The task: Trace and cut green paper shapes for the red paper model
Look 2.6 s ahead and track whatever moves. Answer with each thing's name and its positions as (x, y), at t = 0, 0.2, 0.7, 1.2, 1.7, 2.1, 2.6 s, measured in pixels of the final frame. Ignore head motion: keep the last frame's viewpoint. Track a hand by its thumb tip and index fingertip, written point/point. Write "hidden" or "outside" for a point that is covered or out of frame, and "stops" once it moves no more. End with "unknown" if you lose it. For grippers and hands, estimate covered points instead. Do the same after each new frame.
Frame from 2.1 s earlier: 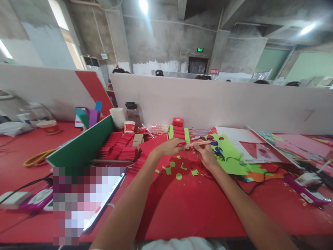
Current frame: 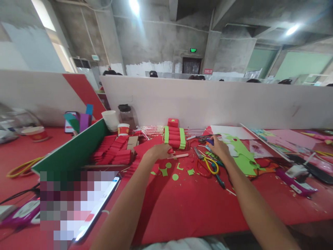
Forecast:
blue hot glue gun: (209, 140) (209, 136) (210, 128) (202, 128) (203, 128) (215, 123) (212, 131)
red paper tube: (170, 151) (170, 150) (173, 148) (179, 139) (179, 140) (180, 142) (182, 144)
left hand: (172, 156)/(168, 155) (172, 156)/(168, 155) (178, 150)/(175, 151) (186, 139)/(184, 137) (188, 143)/(182, 147) (190, 147)/(185, 149) (191, 148)/(185, 150)
right hand: (210, 145)/(211, 141) (211, 142)/(212, 138) (214, 136)/(215, 132) (209, 137)/(210, 133) (209, 136)/(211, 133) (218, 132)/(222, 128) (201, 138)/(204, 139)

